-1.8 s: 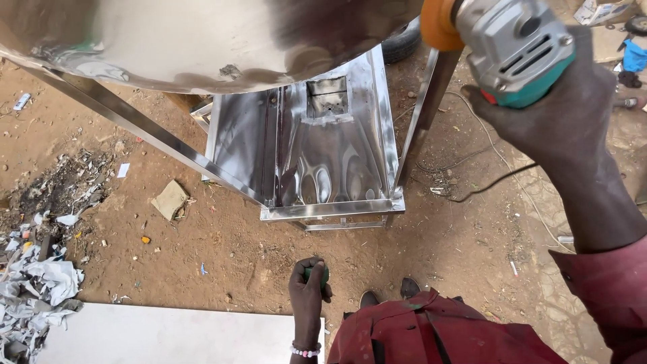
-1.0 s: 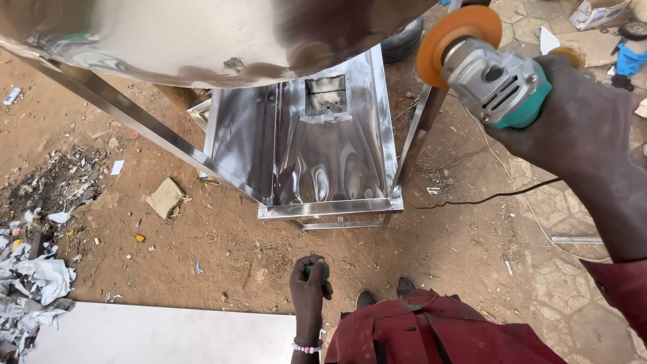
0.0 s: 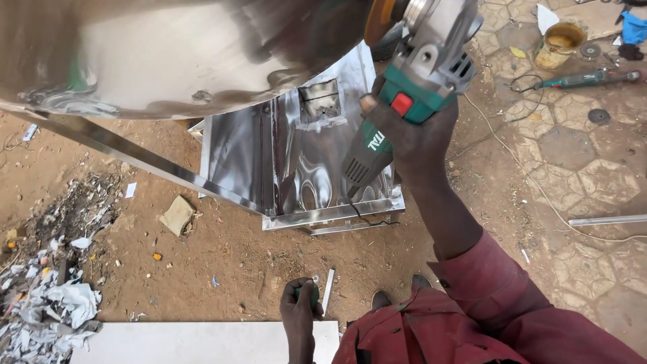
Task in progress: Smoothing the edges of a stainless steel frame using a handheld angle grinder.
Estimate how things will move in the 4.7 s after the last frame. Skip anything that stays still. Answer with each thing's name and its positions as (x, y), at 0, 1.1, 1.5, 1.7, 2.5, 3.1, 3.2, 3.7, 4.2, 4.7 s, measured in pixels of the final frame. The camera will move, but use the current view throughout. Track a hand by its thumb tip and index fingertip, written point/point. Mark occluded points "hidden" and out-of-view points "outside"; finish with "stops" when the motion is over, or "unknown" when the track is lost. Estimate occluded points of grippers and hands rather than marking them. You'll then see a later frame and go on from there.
teal angle grinder with orange disc: (414, 86) (412, 95) (396, 105) (386, 105) (406, 82) (423, 68) (435, 70) (431, 66) (438, 62) (432, 56)
green polishing compound block: (307, 293) (315, 292) stops
left hand: (310, 283)/(311, 283) (318, 282)/(319, 281) (324, 278)/(326, 278) (325, 278)/(326, 278) (318, 278)/(319, 277) stops
right hand: (365, 103)/(394, 74) (370, 108)/(380, 92) (353, 132)/(370, 100) (344, 134)/(373, 99) (363, 124)/(396, 81) (374, 103)/(409, 53) (378, 97)/(413, 52) (377, 98)/(433, 39) (385, 98)/(449, 43) (387, 98)/(448, 33)

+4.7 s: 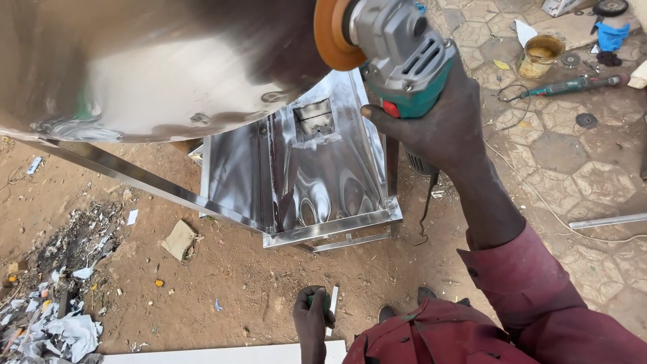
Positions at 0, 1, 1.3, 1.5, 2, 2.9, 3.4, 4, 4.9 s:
teal angle grinder with orange disc: (406, 71) (372, 105) (383, 101) (390, 98) (394, 93) (439, 96) (425, 95) (461, 65) (473, 30)
green polishing compound block: (318, 301) (318, 306) (310, 320) (312, 317) (321, 305) (310, 311) (315, 310) (332, 303) (361, 324)
left hand: (321, 290)/(323, 293) (322, 297)/(324, 298) (312, 311)/(313, 312) (315, 307)/(316, 308) (322, 296)/(325, 297) (313, 300)/(315, 302) (316, 298)/(319, 301) (333, 293)/(334, 296) (359, 313)/(360, 315)
right hand: (369, 110)/(419, 50) (339, 142)/(377, 96) (347, 133)/(384, 88) (349, 128)/(386, 83) (353, 127)/(395, 81) (422, 127)/(466, 86) (423, 126)/(456, 75) (473, 106)/(480, 41) (483, 81)/(498, 20)

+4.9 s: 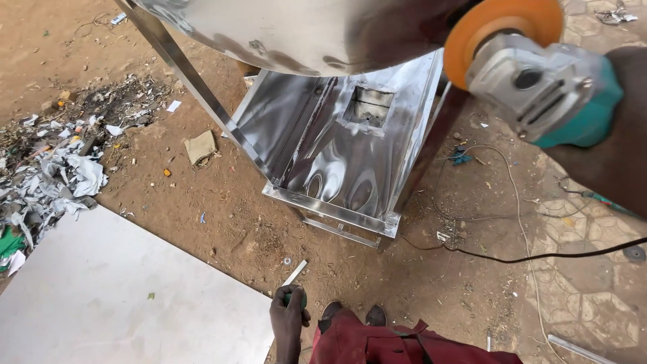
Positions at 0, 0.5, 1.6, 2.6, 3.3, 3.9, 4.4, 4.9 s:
teal angle grinder with orange disc: (541, 91) (430, 193) (285, 119) (273, 115) (344, 163) (386, 184) (395, 182) (297, 143)
green polishing compound block: (296, 299) (302, 307) (179, 235) (198, 217) (215, 159) (261, 67) (243, 84) (221, 190)
left hand: (300, 289)/(300, 292) (308, 303)/(307, 291) (183, 220)/(185, 224) (202, 205)/(204, 209) (218, 174)/(219, 150) (265, 82)/(235, 53) (254, 101)/(218, 69) (217, 191)/(226, 182)
right hand: (521, 146)/(571, 94) (416, 229)/(439, 183) (259, 132)/(294, 121) (255, 118)/(284, 105) (314, 156)/(351, 145) (344, 183)/(379, 172) (352, 189)/(383, 176) (267, 168)/(307, 144)

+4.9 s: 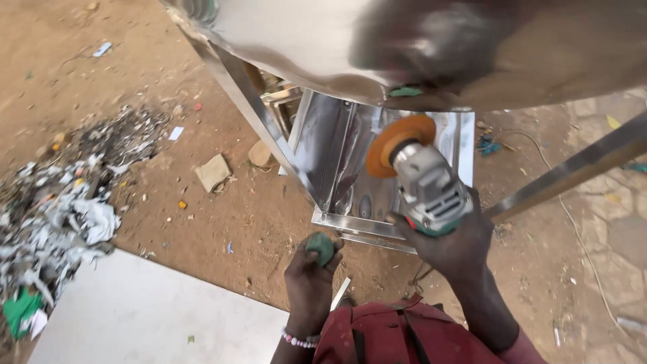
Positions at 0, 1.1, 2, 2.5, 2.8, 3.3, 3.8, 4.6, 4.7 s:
teal angle grinder with orange disc: (427, 190) (404, 161) (413, 156) (411, 148) (412, 153) (397, 156) (406, 151) (423, 159) (393, 163)
green polishing compound block: (320, 248) (290, 258) (261, 262) (255, 270) (253, 271) (255, 277) stops
left hand: (318, 250)/(322, 237) (294, 238)/(295, 248) (264, 243)/(266, 250) (256, 252)/(257, 257) (253, 252)/(255, 258) (255, 257)/(256, 263) stops
right hand: (391, 222)/(439, 189) (373, 175)/(429, 157) (369, 168)/(424, 154) (363, 160)/(419, 148) (372, 166)/(430, 151) (364, 168)/(414, 155) (372, 165)/(427, 151) (373, 169)/(426, 161) (366, 175)/(416, 162)

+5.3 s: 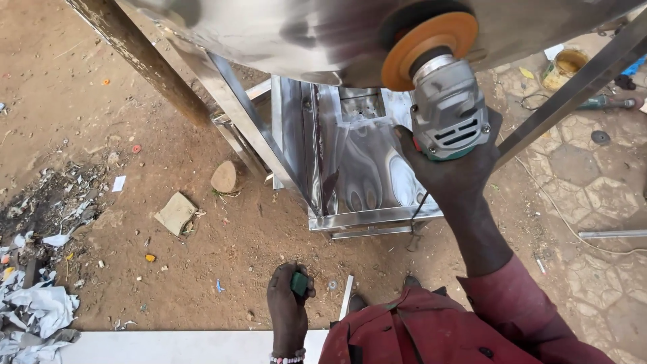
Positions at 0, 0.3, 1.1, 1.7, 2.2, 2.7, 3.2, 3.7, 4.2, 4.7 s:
teal angle grinder with orange disc: (447, 111) (448, 116) (411, 134) (431, 126) (452, 126) (461, 127) (428, 122) (402, 186) (372, 157) (270, 118)
green polishing compound block: (299, 283) (293, 292) (295, 293) (278, 295) (285, 284) (285, 282) (324, 280) (358, 302) (324, 284) (228, 259)
left hand: (294, 265)/(299, 270) (287, 275)/(291, 280) (288, 276)/(291, 281) (271, 278)/(275, 281) (278, 266)/(284, 272) (278, 268)/(283, 272) (316, 266)/(322, 272) (345, 286)/(354, 298) (314, 269)/(320, 280) (227, 240)/(228, 249)
right hand: (396, 128)/(457, 104) (397, 140)/(458, 114) (377, 156)/(427, 128) (389, 143)/(445, 118) (400, 146)/(454, 122) (406, 143)/(470, 119) (393, 147)/(447, 110) (378, 212)/(391, 171) (350, 200)/(376, 148) (246, 150)/(292, 113)

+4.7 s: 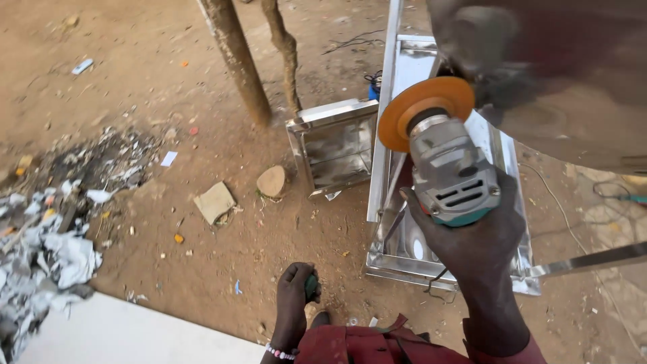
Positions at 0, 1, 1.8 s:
teal angle grinder with orange disc: (450, 172) (445, 181) (461, 154)
green polishing compound block: (311, 286) (289, 275) (281, 269)
left hand: (314, 265)/(313, 276) (295, 258)/(292, 266) (286, 253)/(284, 262)
right hand: (405, 195)/(481, 174) (394, 191)/(462, 185) (394, 175)/(477, 158)

